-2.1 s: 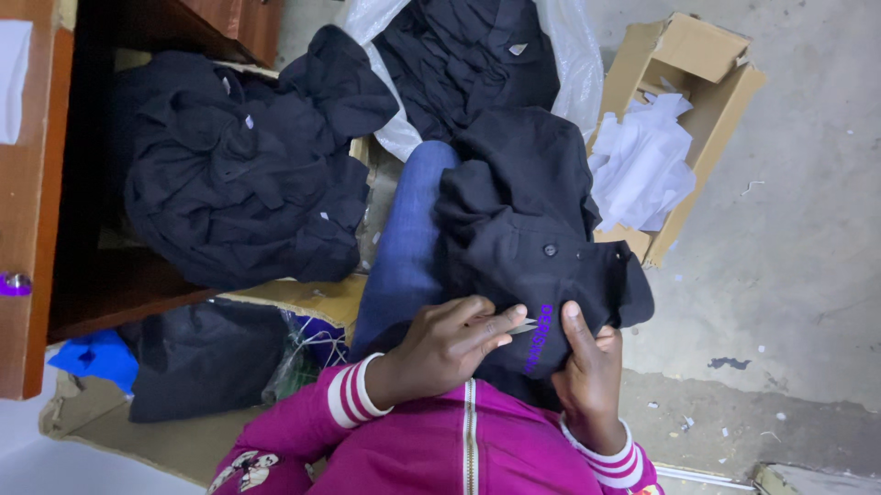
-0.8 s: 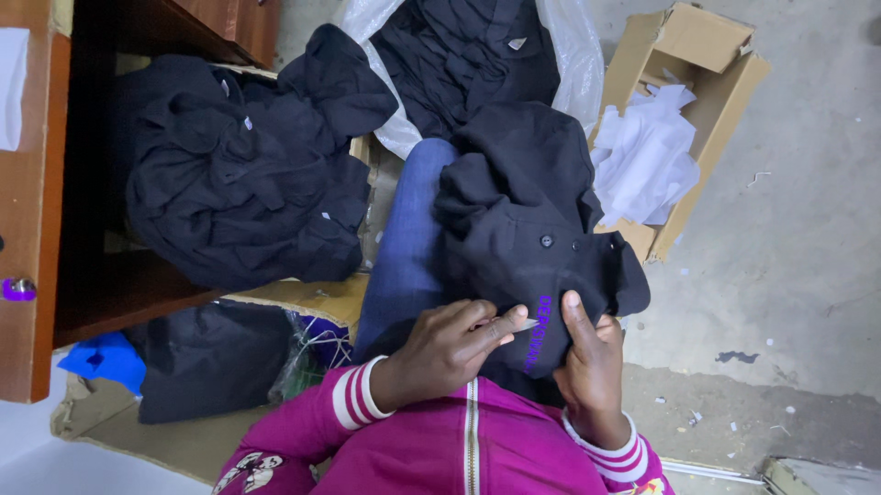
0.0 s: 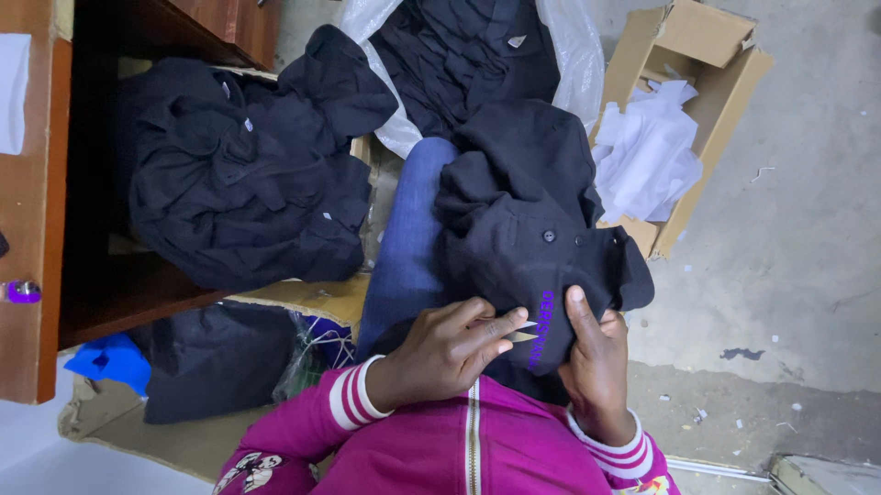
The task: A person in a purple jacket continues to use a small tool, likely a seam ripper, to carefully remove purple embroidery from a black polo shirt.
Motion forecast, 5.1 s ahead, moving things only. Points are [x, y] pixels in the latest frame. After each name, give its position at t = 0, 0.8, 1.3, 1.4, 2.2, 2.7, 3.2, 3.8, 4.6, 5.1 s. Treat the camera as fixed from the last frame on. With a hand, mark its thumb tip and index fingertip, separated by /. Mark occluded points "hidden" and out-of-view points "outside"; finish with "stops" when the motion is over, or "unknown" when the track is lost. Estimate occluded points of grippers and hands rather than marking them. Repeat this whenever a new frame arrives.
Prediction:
small thread snips: [518, 331] [517, 330] [518, 331] [521, 331] [425, 232] [509, 309] [512, 316] stops
black polo shirt with purple embroidery: [533, 242] [533, 240] [528, 241] [530, 241] [513, 251] [516, 230] [515, 233] [516, 233] [513, 226] [511, 225]
left hand: [510, 353]/[527, 319] [508, 351]/[527, 319] [511, 344]/[527, 324] [510, 346]/[527, 323] [452, 248]/[459, 228] [509, 334]/[521, 300] [509, 335]/[526, 304] [507, 326]/[520, 306] [510, 332]/[523, 300] [510, 335]/[519, 300]
right hand: [574, 296]/[556, 274] [572, 297]/[550, 276] [569, 295]/[546, 277] [569, 296]/[545, 280] [558, 277]/[538, 286] [558, 278]/[560, 268] [556, 282]/[557, 272] [559, 288]/[555, 271] [555, 301]/[555, 289] [555, 306]/[551, 284]

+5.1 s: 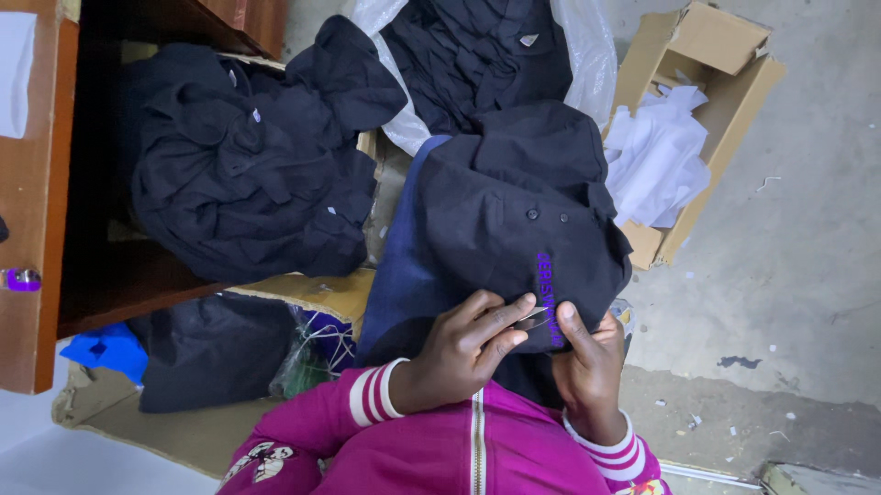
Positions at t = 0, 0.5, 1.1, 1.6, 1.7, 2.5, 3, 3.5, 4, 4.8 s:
small thread snips: [527, 319] [526, 315] [533, 331] [533, 332] [534, 333] [527, 322] [532, 339] stops
left hand: [521, 341]/[532, 305] [520, 335]/[527, 306] [523, 353]/[537, 320] [524, 354]/[539, 322] [524, 354]/[539, 321] [519, 342]/[532, 319] [524, 361]/[537, 330] stops
right hand: [566, 312]/[562, 289] [565, 314]/[552, 288] [571, 311]/[562, 332] [573, 312]/[562, 329] [574, 312]/[564, 336] [575, 314]/[571, 349] [582, 310]/[584, 356] [583, 312]/[588, 361] stops

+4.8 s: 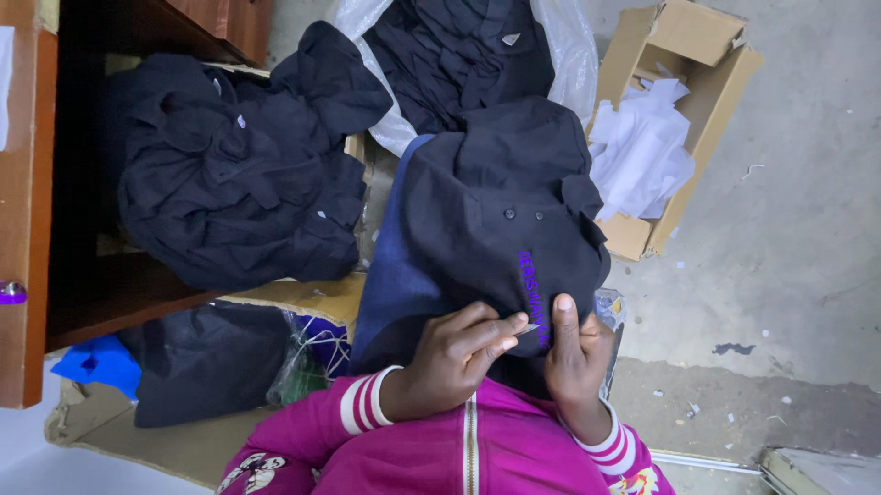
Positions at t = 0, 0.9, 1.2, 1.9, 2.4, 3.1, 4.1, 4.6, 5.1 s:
small thread snips: [520, 329] [524, 338] [524, 337] [530, 353] [531, 344] [533, 337] [440, 49] [394, 2] [444, 315]
black polo shirt with purple embroidery: [508, 227] [501, 233] [493, 232] [515, 227] [518, 225] [529, 217] [477, 89] [384, 385] [384, 385]
black polo shirt with purple embroidery: [463, 51] [463, 51] [463, 51] [463, 51] [463, 51] [463, 51] [469, 17] [460, 1] [464, 173]
left hand: [513, 347]/[527, 326] [517, 361]/[530, 328] [517, 360]/[530, 326] [519, 370]/[531, 339] [524, 369]/[535, 336] [524, 358]/[534, 333] [463, 57]/[468, 59] [422, 14]/[429, 22] [455, 357]/[454, 331]
right hand: [566, 305]/[575, 354] [580, 296]/[578, 344] [577, 296]/[579, 345] [583, 296]/[572, 343] [590, 296]/[584, 344] [586, 295]/[575, 339] [473, 291]/[502, 316] [548, 277]/[544, 287] [504, 101]/[497, 96]

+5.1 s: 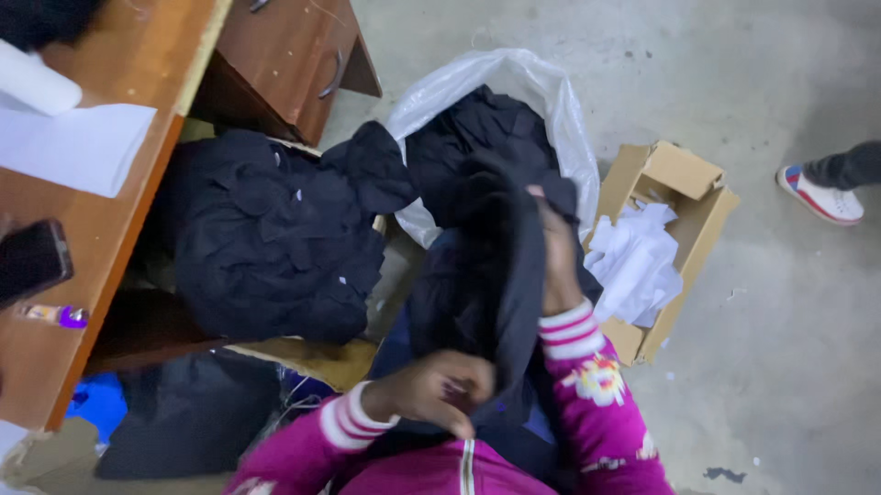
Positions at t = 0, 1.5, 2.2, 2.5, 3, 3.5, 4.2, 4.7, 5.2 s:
small thread snips: [457, 389] hidden hidden [477, 361] [539, 446] [488, 357] [509, 383] stops
black polo shirt with purple embroidery: [489, 268] [499, 329] [545, 315] [509, 314] [497, 318] [499, 327] stops
left hand: [465, 429]/[463, 405] [422, 401]/[420, 396] [481, 198]/[490, 200] [491, 365]/[512, 346] [538, 450]/[575, 426] [500, 384]/[497, 332] [504, 405]/[519, 374] stops
right hand: [522, 213]/[516, 206] [575, 272]/[570, 222] [638, 348]/[586, 310] [586, 353]/[572, 374] [576, 392]/[559, 361] [543, 378]/[545, 355] [550, 384]/[544, 370] [546, 400]/[546, 378] [548, 389]/[544, 372]

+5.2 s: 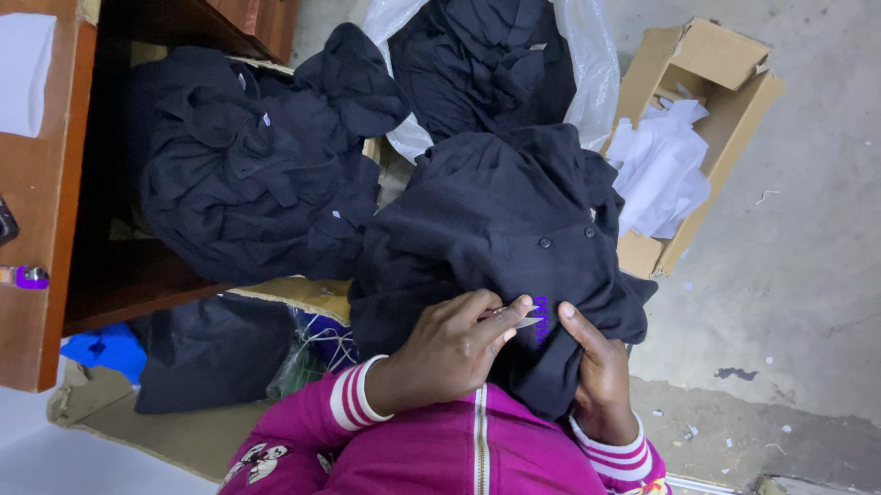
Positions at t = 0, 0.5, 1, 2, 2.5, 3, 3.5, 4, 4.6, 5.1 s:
small thread snips: [520, 316] [527, 313] [526, 315] [523, 326] [525, 327] [527, 323] [517, 304] [560, 414] [530, 348] [508, 324]
left hand: [509, 341]/[531, 311] [515, 332]/[536, 311] [508, 332]/[535, 313] [510, 346]/[527, 313] [512, 347]/[532, 320] [514, 340]/[536, 323] [516, 332]/[524, 291] [545, 410]/[579, 403] [532, 330]/[541, 318] [508, 346]/[516, 293]
right hand: [563, 317]/[559, 299] [563, 317]/[556, 301] [564, 315]/[559, 295] [562, 346]/[572, 313] [578, 310]/[563, 291] [585, 314]/[572, 302] [544, 356]/[557, 305] [618, 317]/[554, 294] [555, 355]/[583, 305] [575, 326]/[572, 297]

